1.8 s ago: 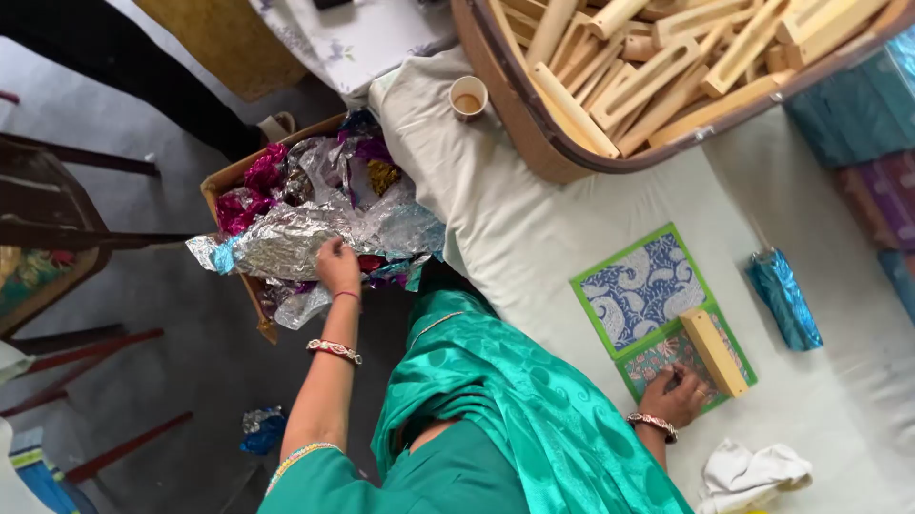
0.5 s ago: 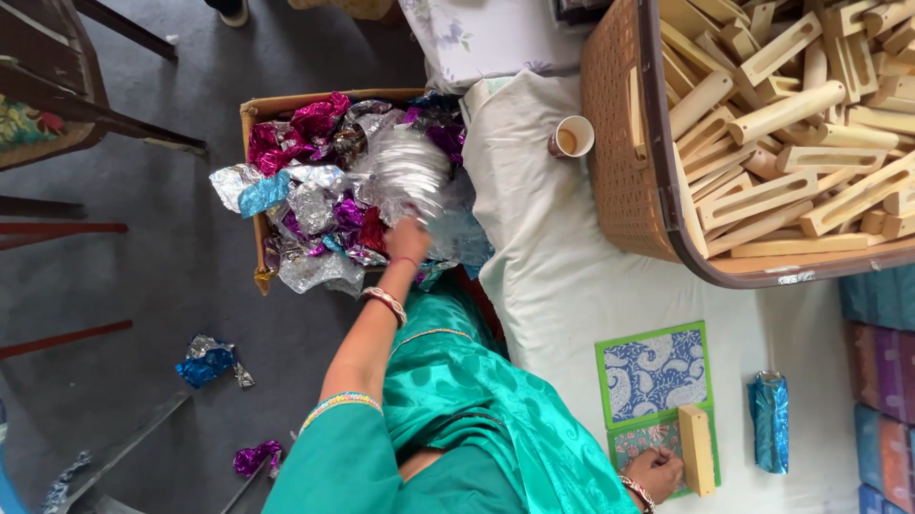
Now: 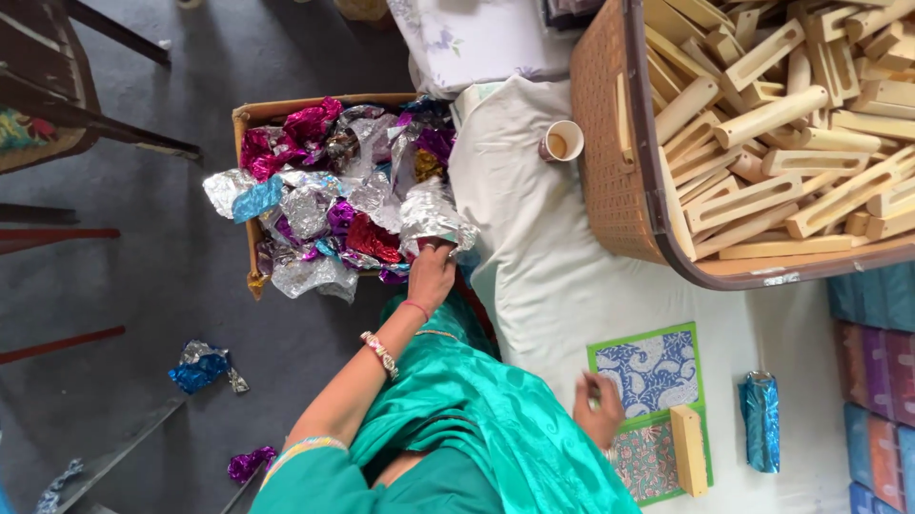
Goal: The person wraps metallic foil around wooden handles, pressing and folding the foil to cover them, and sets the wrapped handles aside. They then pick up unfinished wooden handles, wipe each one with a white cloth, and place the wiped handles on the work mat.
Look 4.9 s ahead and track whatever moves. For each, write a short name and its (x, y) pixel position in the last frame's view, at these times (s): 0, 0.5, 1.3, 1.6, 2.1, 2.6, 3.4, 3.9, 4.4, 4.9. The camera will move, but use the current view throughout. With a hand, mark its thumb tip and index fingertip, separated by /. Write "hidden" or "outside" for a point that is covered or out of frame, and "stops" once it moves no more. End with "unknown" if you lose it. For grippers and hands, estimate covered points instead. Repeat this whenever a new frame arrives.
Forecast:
red and silver foil sheet: (433, 218) (480, 230) (538, 320) (560, 334) (636, 376) (608, 362) (617, 371) (614, 353) (629, 351) (613, 361)
small silver and red foil scrap: hidden hidden hidden hidden hidden (608, 423) (652, 451) outside hidden hidden
left hand: (450, 260)/(454, 248) (469, 301)/(474, 266) (399, 215)/(398, 206) (408, 223)/(392, 184) (629, 358)/(612, 369) (592, 402)/(629, 372) (585, 377)/(628, 376) (576, 375)/(618, 368) (568, 382)/(610, 379) (539, 360)/(589, 344)
right hand: (581, 380)/(587, 374) (506, 241)/(506, 234) (614, 321)/(594, 309) (650, 364)/(624, 340) (631, 429)/(651, 429) (613, 452)/(627, 445) (643, 451)/(646, 446) outside (615, 387)/(651, 382) (661, 388)/(666, 395)

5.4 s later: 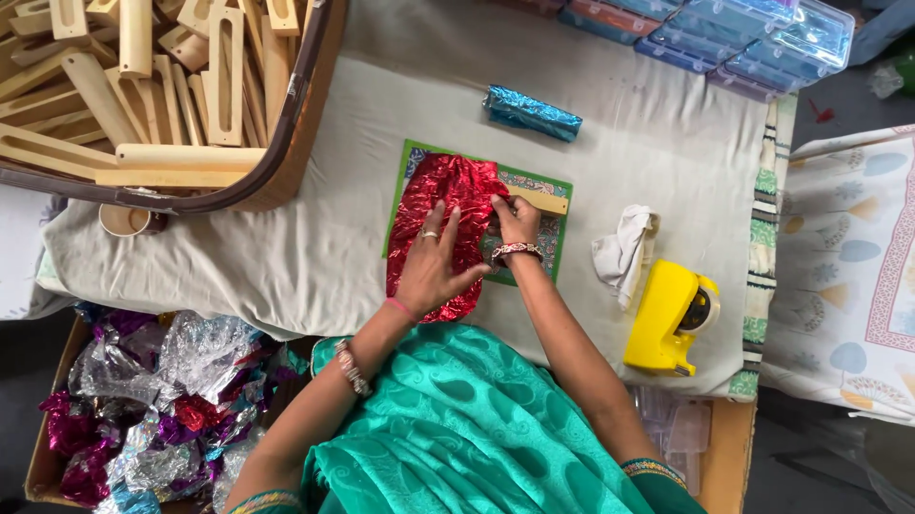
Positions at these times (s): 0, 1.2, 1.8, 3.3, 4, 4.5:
left hand: (482, 260)/(462, 212) (411, 220)/(411, 228) (411, 192)/(403, 189) (391, 168)/(389, 170) (414, 197)/(417, 184) (443, 174)/(436, 175)
right hand: (495, 196)/(493, 202) (493, 210)/(497, 192) (482, 214)/(487, 193) (489, 201)/(494, 180) (418, 248)/(432, 194) (458, 291)/(452, 257)

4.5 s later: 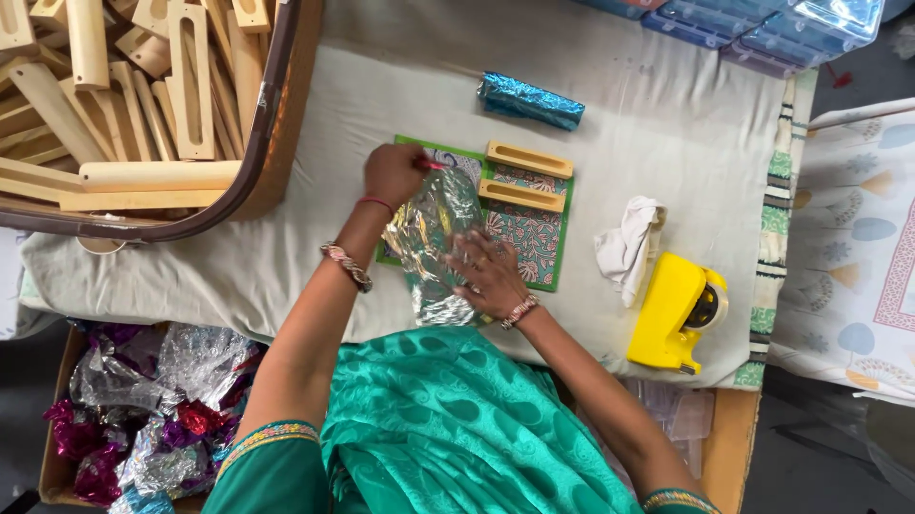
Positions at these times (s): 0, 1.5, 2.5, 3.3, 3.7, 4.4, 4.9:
red and silver foil sheet: (436, 243) (405, 224) (427, 213) (429, 221) (450, 208) (447, 218) (452, 220)
slotted wooden handle: (529, 160) (524, 155) (584, 207) stops
slotted wooden handle: (520, 196) (520, 192) (572, 215) stops
left hand: (434, 167)/(427, 168) (430, 250)/(414, 194) (458, 222)/(433, 179) (382, 268)/(371, 233) (445, 229)/(450, 190) (446, 237)/(440, 194) (449, 239)/(446, 196)
right hand: (455, 292)/(447, 257) (525, 202)/(543, 151) (453, 218)/(463, 185) (440, 206)/(448, 163) (433, 244)/(450, 199) (442, 178)/(457, 144) (432, 164)/(430, 130)

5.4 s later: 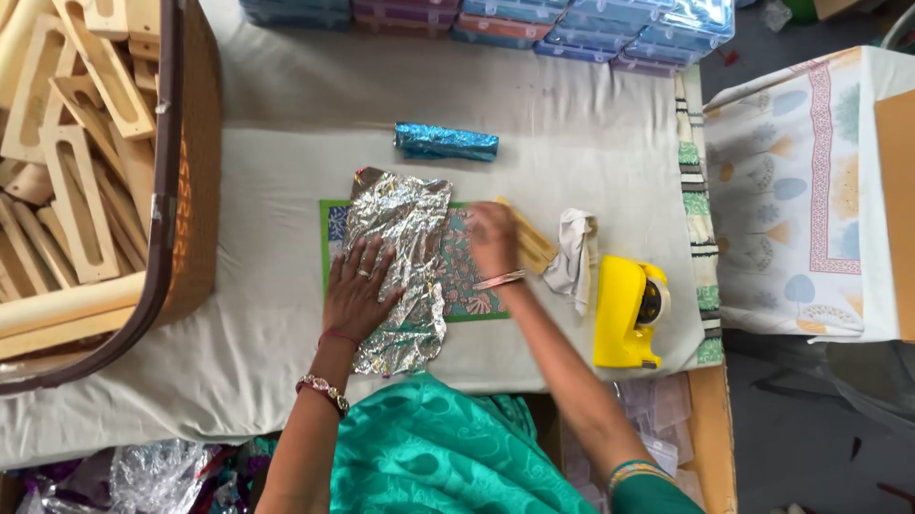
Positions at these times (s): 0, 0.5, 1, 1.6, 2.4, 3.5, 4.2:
slotted wooden handle: (529, 231) (517, 230) (503, 236) (498, 239) (497, 240) (388, 211) (400, 213)
slotted wooden handle: (526, 251) (506, 244) (496, 246) (494, 249) (492, 248) (386, 220) (400, 224)
right hand: (474, 224)/(469, 209) (518, 235)/(523, 223) (500, 254)/(515, 221) (497, 255)/(512, 227) (497, 256)/(511, 227) (399, 224)/(397, 197) (442, 186)/(449, 166)

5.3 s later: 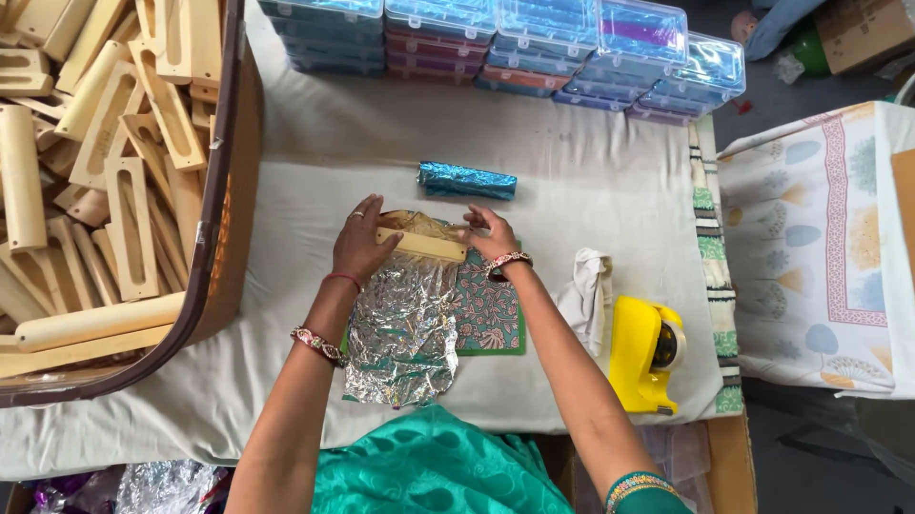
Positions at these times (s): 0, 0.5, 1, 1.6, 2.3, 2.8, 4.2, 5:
red and silver foil sheet: (406, 307) (405, 312) (403, 316) (403, 316) (399, 315) (400, 318) (406, 327) (407, 330)
left hand: (399, 236)/(379, 197) (404, 252)/(402, 203) (395, 251)/(396, 248) (386, 269)/(390, 243) (384, 273)/(373, 250) (386, 270)/(389, 246) (384, 278)/(385, 266) (389, 284)/(387, 270)
right hand: (459, 235)/(470, 208) (460, 249)/(459, 242) (457, 264)/(461, 258) (443, 257)/(453, 238) (433, 282)/(445, 252) (447, 274)/(463, 238) (439, 296)/(447, 268) (435, 294)/(441, 271)

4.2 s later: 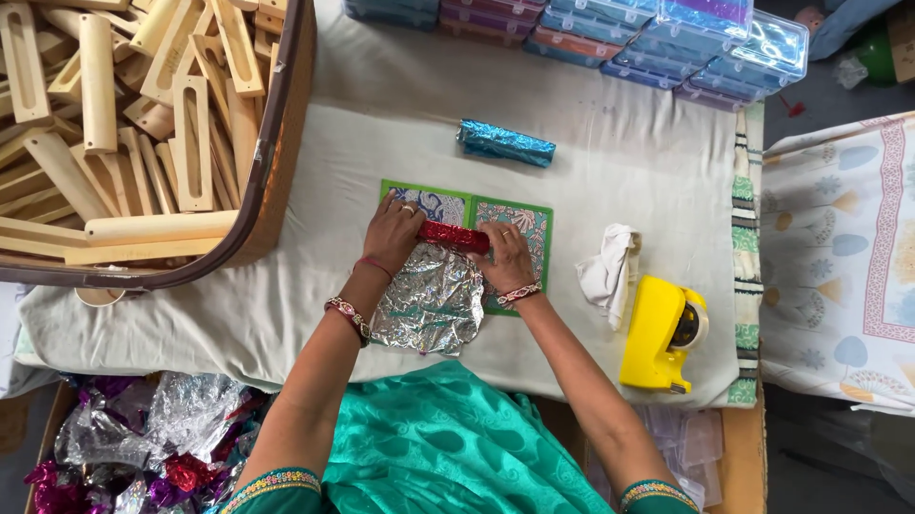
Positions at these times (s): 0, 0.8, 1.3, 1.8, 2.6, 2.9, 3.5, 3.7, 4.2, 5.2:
red and silver foil sheet: (433, 281) (435, 284) (441, 285) (441, 288) (448, 285) (446, 275) (448, 264) (448, 264) (447, 262) (452, 257)
left hand: (417, 233)/(420, 221) (422, 238)/(421, 225) (419, 252)/(422, 235) (417, 250)/(409, 217) (423, 263)/(417, 240) (415, 252)/(417, 231) (425, 234)/(422, 225) (424, 244)/(423, 231) stops

